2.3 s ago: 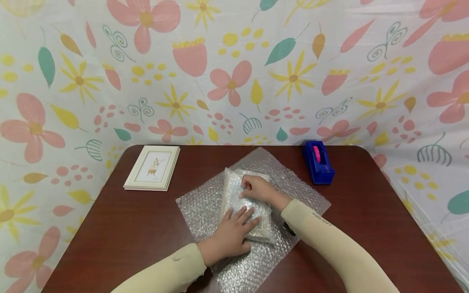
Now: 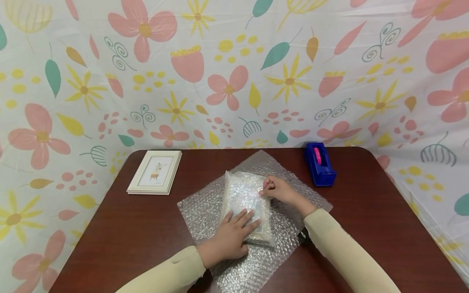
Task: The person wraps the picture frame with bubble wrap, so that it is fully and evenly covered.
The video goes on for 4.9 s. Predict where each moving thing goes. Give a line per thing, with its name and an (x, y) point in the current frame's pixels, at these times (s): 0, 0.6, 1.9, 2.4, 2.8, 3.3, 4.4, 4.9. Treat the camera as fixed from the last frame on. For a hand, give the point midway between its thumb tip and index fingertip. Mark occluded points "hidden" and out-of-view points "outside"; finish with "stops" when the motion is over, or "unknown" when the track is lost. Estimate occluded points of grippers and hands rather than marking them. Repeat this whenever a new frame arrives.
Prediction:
left hand: (262, 233) (262, 233) (261, 233) (261, 233) (261, 233) (261, 233) (261, 228) (231, 210)
right hand: (268, 191) (265, 194) (273, 193) (275, 193) (275, 194) (275, 195) (280, 202) (279, 207)

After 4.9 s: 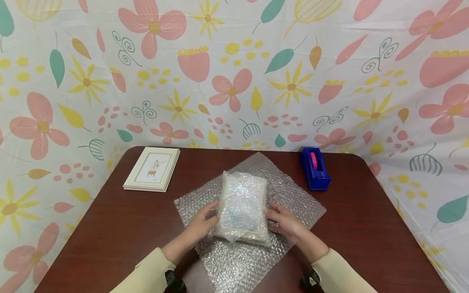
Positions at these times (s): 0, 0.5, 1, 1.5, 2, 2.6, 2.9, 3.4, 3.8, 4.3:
bubble-wrapped picture frame: (243, 208) (242, 208) (244, 207) (247, 206) (240, 204) (200, 210) (179, 214) (144, 225) (133, 226) (130, 225)
left hand: (228, 210) (225, 216) (228, 221) (230, 219) (223, 217) (181, 221) (158, 225) (128, 224) (120, 221) (117, 222)
right hand: (274, 208) (271, 211) (274, 210) (276, 208) (271, 209) (228, 219) (206, 221) (173, 228) (160, 229) (155, 227)

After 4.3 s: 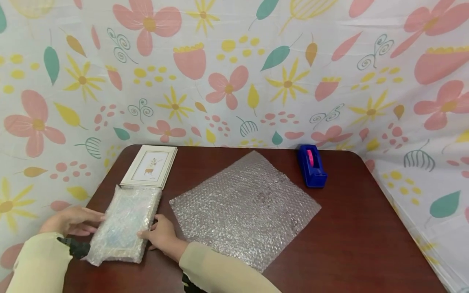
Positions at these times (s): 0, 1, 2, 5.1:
left hand: (115, 220) (114, 221) (131, 185) (141, 168)
right hand: (153, 224) (154, 226) (169, 215) (180, 178)

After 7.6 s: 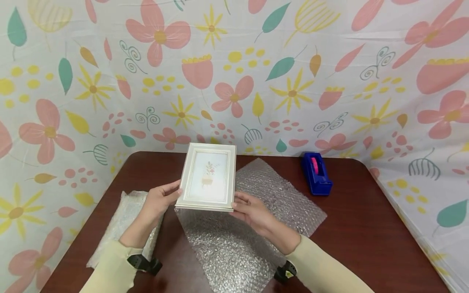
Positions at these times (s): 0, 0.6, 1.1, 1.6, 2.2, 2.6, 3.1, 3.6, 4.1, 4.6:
white picture frame with plant print: (208, 177) (229, 187) (245, 202) (247, 212) (246, 218) stops
left hand: (190, 185) (209, 198) (225, 214) (229, 222) (230, 228) (231, 229) stops
right hand: (238, 199) (261, 210) (278, 225) (279, 236) (279, 244) stops

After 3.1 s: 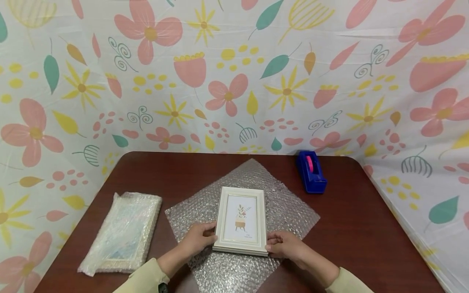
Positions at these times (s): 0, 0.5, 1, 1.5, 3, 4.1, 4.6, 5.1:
white picture frame with plant print: (240, 220) (240, 219) (239, 220) (239, 219) (239, 218) (240, 216) (240, 208) (240, 208)
left hand: (225, 230) (225, 230) (225, 230) (224, 231) (227, 227) (228, 223) (229, 216) (229, 216)
right hand: (273, 243) (273, 241) (272, 242) (272, 244) (253, 273) (246, 285) (248, 272) (247, 267)

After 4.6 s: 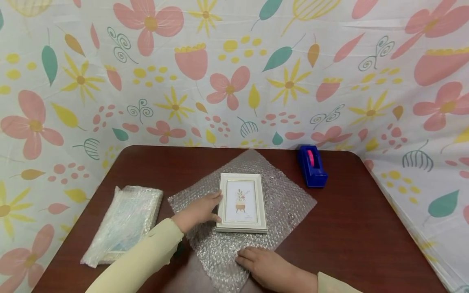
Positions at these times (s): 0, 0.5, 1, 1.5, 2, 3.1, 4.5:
bubble wrap sheet: (242, 214) (242, 214) (243, 202) stops
left hand: (230, 209) (230, 210) (230, 209) (226, 206) (224, 204) (229, 200) (257, 222)
right hand: (249, 264) (248, 259) (251, 237) (257, 219) (254, 204) stops

